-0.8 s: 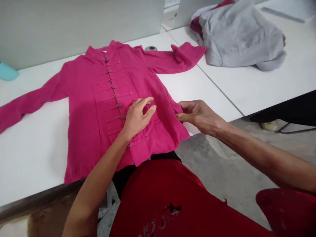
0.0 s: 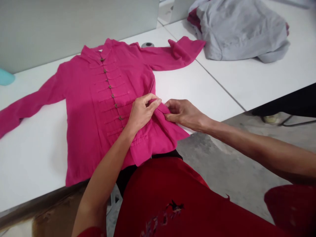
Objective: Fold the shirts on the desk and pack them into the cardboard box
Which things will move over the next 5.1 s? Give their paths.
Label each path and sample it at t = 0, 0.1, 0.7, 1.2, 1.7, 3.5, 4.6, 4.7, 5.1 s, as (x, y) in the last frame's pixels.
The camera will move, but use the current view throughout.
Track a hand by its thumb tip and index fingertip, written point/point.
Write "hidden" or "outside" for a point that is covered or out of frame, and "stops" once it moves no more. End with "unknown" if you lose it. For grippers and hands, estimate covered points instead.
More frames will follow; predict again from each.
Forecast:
left hand: (161, 99)/(160, 105) (161, 96)/(159, 103) (151, 91)/(152, 98) (146, 87)/(147, 94) (146, 88)/(146, 95) (153, 88)/(156, 92) (109, 124)/(112, 115) (102, 130)/(106, 122) (106, 136)/(109, 131)
right hand: (162, 119)/(164, 113) (164, 121)/(164, 118) (168, 137)/(166, 135) (159, 144)/(164, 145) (160, 149)/(165, 146) (214, 136)/(209, 136) (184, 121)/(181, 112) (186, 119)/(183, 111) (188, 117)/(184, 113)

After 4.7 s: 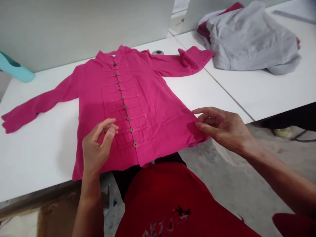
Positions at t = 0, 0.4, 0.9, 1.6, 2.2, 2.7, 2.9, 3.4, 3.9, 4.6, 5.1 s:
left hand: (113, 128)/(117, 121) (114, 134)/(118, 130) (130, 148)/(133, 143) (138, 145)/(137, 139) (137, 144)/(137, 139) (137, 143)/(137, 140) (147, 145)/(148, 134) (156, 142)/(154, 127) (156, 143)/(154, 127) (156, 143)/(154, 128) (159, 144)/(154, 129)
right hand: (193, 123)/(190, 116) (195, 122)/(191, 118) (194, 133)/(193, 122) (194, 128)/(192, 119) (194, 127)/(191, 120) (190, 125)/(187, 119) (189, 123)/(184, 118) (196, 139)/(198, 130) (201, 141)/(208, 147) (167, 88)/(169, 88) (168, 86)/(169, 87)

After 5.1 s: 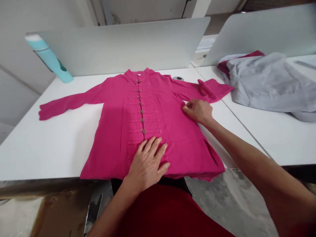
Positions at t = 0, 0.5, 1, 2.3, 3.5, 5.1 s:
left hand: (169, 162)/(166, 145) (159, 146)/(156, 132) (148, 133)/(146, 130) (140, 123)/(142, 123) (137, 120)/(139, 120) (139, 85)/(140, 85)
right hand: (185, 108)/(186, 109) (178, 107)/(180, 109) (162, 100)/(161, 98) (140, 105)/(139, 97) (230, 91)/(227, 89) (219, 94)/(219, 95)

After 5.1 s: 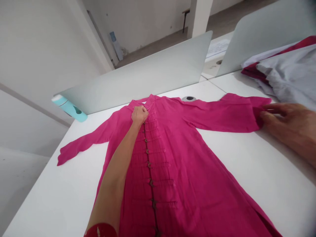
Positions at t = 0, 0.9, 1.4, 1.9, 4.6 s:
left hand: (145, 114)/(146, 114) (141, 114)/(140, 111) (138, 115)/(139, 114) (142, 154)/(142, 156) (144, 149)/(143, 152)

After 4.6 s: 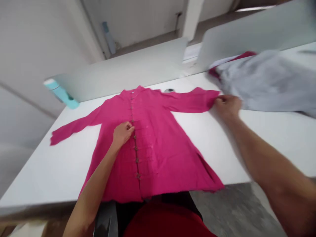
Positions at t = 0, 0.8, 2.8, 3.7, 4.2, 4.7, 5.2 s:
pink button-front shirt: hidden (139, 130) (147, 135) (140, 135) (140, 135) (139, 134) (140, 131)
left hand: (133, 128)/(132, 130) (146, 124)/(147, 126) (127, 125)/(130, 126) (121, 122)/(124, 126) (121, 122)/(123, 125) (128, 118)/(129, 119) (161, 107)/(161, 104)

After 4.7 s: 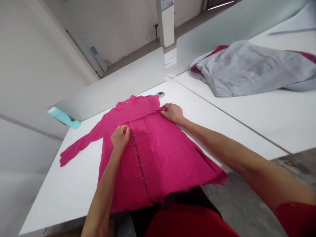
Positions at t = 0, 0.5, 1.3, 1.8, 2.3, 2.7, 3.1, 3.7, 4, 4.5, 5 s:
left hand: (126, 128)/(128, 129) (154, 112)/(154, 109) (112, 123)/(113, 125) unknown

